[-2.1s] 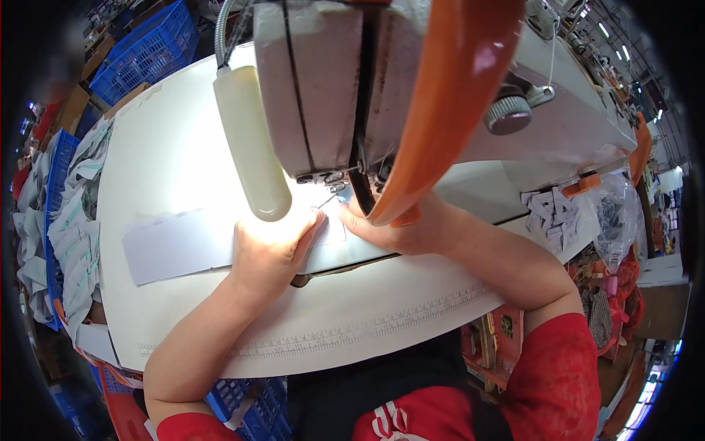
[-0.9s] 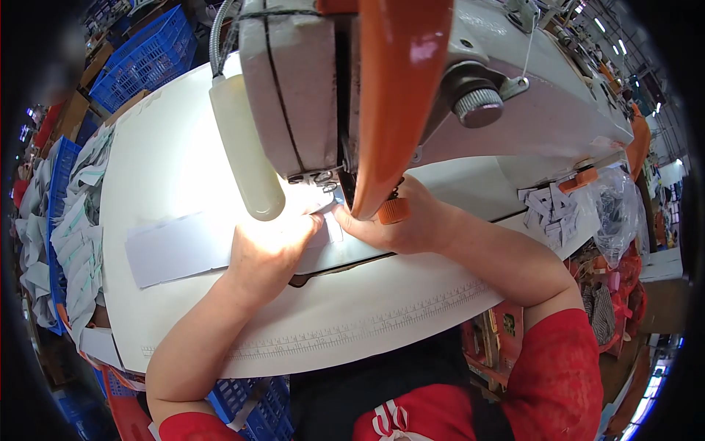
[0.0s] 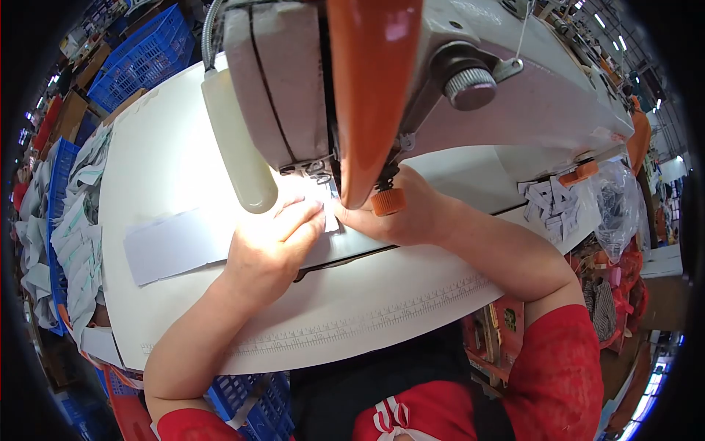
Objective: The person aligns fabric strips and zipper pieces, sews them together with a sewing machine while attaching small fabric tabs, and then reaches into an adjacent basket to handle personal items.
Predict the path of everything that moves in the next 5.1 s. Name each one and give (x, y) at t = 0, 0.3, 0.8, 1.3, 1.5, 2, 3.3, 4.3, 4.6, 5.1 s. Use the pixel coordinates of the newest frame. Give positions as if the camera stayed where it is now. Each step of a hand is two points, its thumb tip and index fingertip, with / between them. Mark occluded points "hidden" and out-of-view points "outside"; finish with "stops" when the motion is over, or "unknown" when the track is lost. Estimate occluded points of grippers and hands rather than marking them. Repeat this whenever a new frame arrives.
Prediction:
gray fabric strip with green zipper: (218, 235) (221, 234) (214, 237) (214, 237) (216, 236) (214, 237) (215, 231) (212, 212) (210, 205) (187, 193)
left hand: (310, 227)/(319, 217) (308, 237)/(319, 221) (306, 235)/(312, 227) (310, 236)/(313, 227) (309, 238)/(314, 229) (308, 241)/(310, 235) (308, 238)/(316, 219) (301, 223)/(310, 202) (299, 217)/(306, 195) (270, 198)/(267, 176)
right hand: (351, 203)/(366, 213) (355, 210)/(375, 218) (349, 221)/(346, 223) (351, 223)/(350, 224) (351, 226)/(354, 225) (349, 222)/(342, 213) (355, 224)/(358, 224) (354, 201)/(362, 205) (354, 197)/(352, 192) (363, 206)/(364, 206)

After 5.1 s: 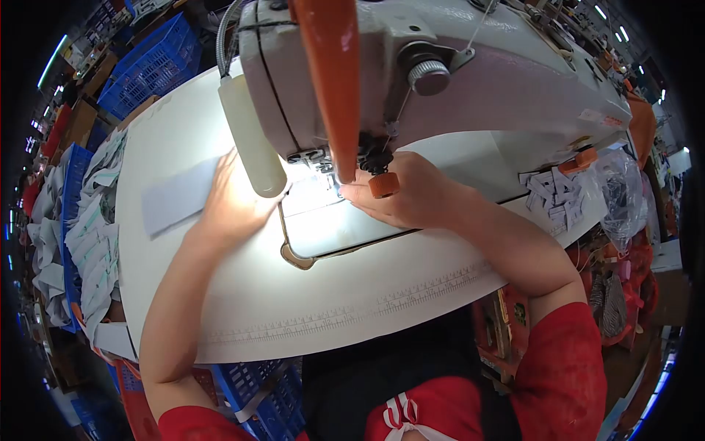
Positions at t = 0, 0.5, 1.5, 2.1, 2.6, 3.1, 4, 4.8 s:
gray fabric strip with green zipper: (204, 187) (259, 267) (338, 225) (343, 215) (341, 210) (340, 216) (339, 209) (331, 192)
left hand: (281, 192)/(278, 172) (260, 223)/(253, 231) (313, 234)/(331, 205) (321, 222)/(328, 201) (317, 218)/(323, 196) (317, 223)/(327, 202) (314, 226)/(327, 201) (310, 217)/(320, 201)
right hand: (368, 197)/(369, 197) (298, 270)/(286, 264) (374, 232)/(366, 212) (392, 207)/(353, 198) (389, 203)/(354, 198) (366, 222)/(367, 223) (366, 221)/(368, 217) (365, 201)/(368, 202)

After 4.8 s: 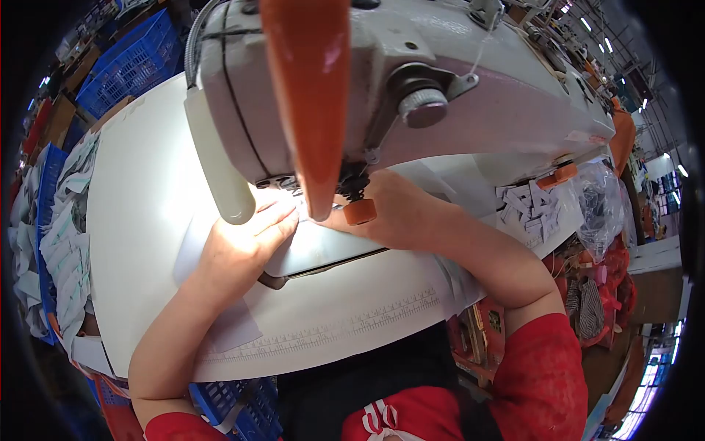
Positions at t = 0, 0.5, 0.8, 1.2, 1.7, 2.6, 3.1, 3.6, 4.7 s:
gray fabric strip with green zipper: (303, 209) (299, 206) (284, 202) (258, 268) (301, 241) (308, 233) (305, 221) (303, 211) (291, 196)
left hand: (281, 235)/(291, 218) (282, 217)/(283, 205) (257, 200)/(260, 190) (260, 212)/(256, 182) (286, 250)/(285, 231) (294, 253)/(298, 226) (283, 240)/(289, 218) (281, 244)/(292, 220) (280, 204)/(269, 205)
right hand: (338, 219)/(341, 220) (352, 215)/(347, 209) (350, 207)/(362, 211) (334, 255)/(333, 245) (336, 247)/(316, 229) (350, 235)/(317, 224) (347, 227)/(344, 225) (345, 215)/(348, 217) (360, 197)/(361, 203)

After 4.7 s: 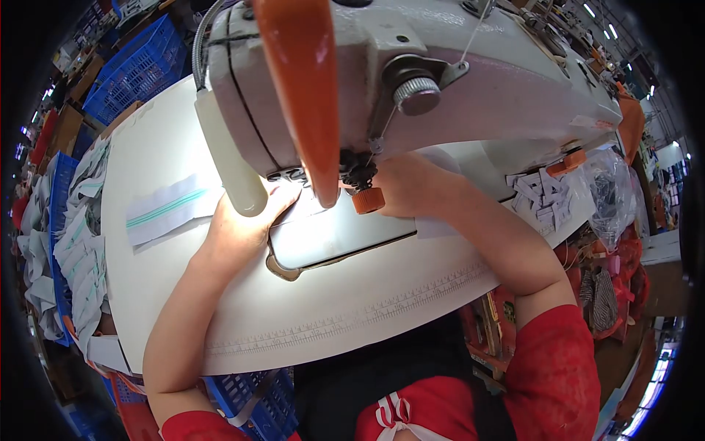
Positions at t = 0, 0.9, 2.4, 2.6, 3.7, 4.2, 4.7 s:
gray fabric strip with green zipper: (303, 190) (217, 238) (198, 253) (200, 256) (202, 258) (201, 263) (194, 253)
left hand: (293, 198)/(282, 199) (231, 195)/(233, 179) (283, 255)/(281, 238) (282, 254)/(280, 245) (296, 221)/(285, 210) (283, 234)/(281, 231) (280, 221)/(279, 220)
right hand: (371, 188)/(372, 194) (343, 252)/(318, 236) (340, 239)/(321, 214) (337, 233)/(329, 223) (355, 222)/(358, 220) (355, 241)/(342, 237) (358, 243)/(339, 237)

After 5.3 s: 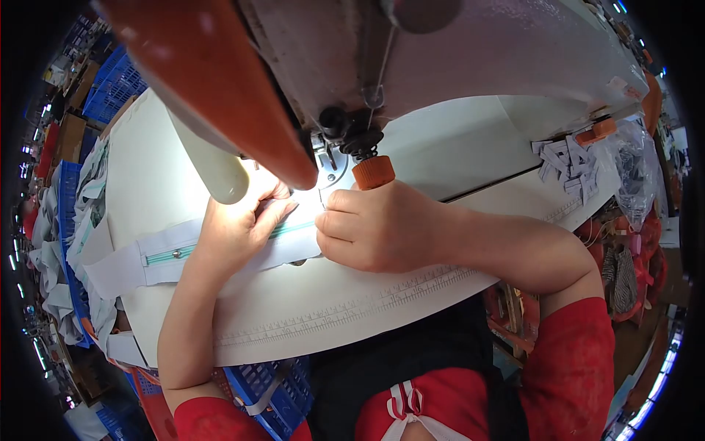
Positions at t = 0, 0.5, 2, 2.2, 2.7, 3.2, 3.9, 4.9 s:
gray fabric strip with green zipper: (192, 250) (195, 258) (195, 261) (192, 262) (187, 271) (194, 264) (203, 261) (216, 258)
left hand: (286, 204)/(277, 207) (286, 208)/(273, 213) (287, 206)/(272, 212) (286, 205)/(272, 209) (122, 290)/(111, 281) (82, 283)/(86, 271) (290, 250)/(301, 226) (303, 248)/(313, 218)
right hand: (338, 231)/(326, 234) (341, 231)/(333, 230) (350, 234)/(336, 229) (345, 235)/(327, 222) (341, 248)/(316, 228) (347, 241)/(321, 214) (339, 236)/(344, 226) (353, 229)/(341, 217)

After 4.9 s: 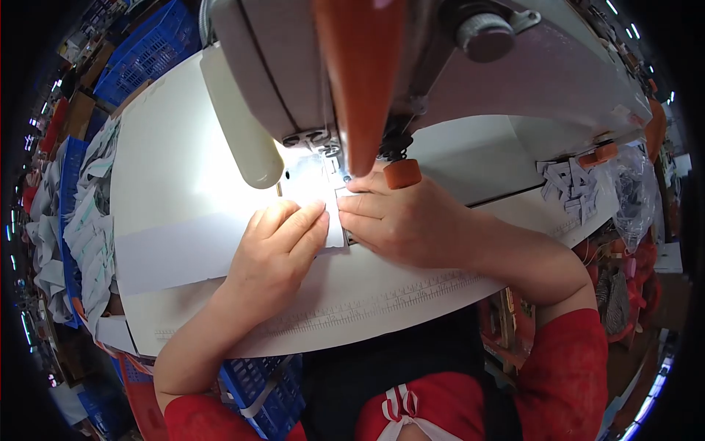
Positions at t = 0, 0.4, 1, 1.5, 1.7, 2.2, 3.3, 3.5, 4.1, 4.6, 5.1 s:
gray fabric strip with green zipper: (226, 247) (229, 247) (223, 246) (219, 235) (220, 222) (215, 218) (222, 213) (224, 213) (233, 211) (222, 221) (222, 228)
small gray fabric tab: hidden hidden hidden hidden hidden hidden hidden hidden hidden (560, 167) (389, 241)
left hand: (313, 245)/(327, 216) (313, 249)/(327, 217) (316, 241)/(327, 215) (320, 234)/(329, 207) (322, 221)/(331, 194) (316, 214)/(327, 186) (317, 207)/(328, 182) (313, 204)/(325, 181) (307, 212)/(320, 181) (330, 226)/(331, 185) (386, 232)/(392, 209)
right hand: (364, 230)/(355, 217) (360, 222)/(362, 222) (364, 223)/(352, 217) (363, 201)/(364, 201) (370, 194)/(373, 196) (360, 191)/(359, 183) (391, 152)/(397, 145) (396, 180)/(407, 174) (566, 190)/(566, 179) (567, 187)/(566, 176) (407, 267)/(399, 249)

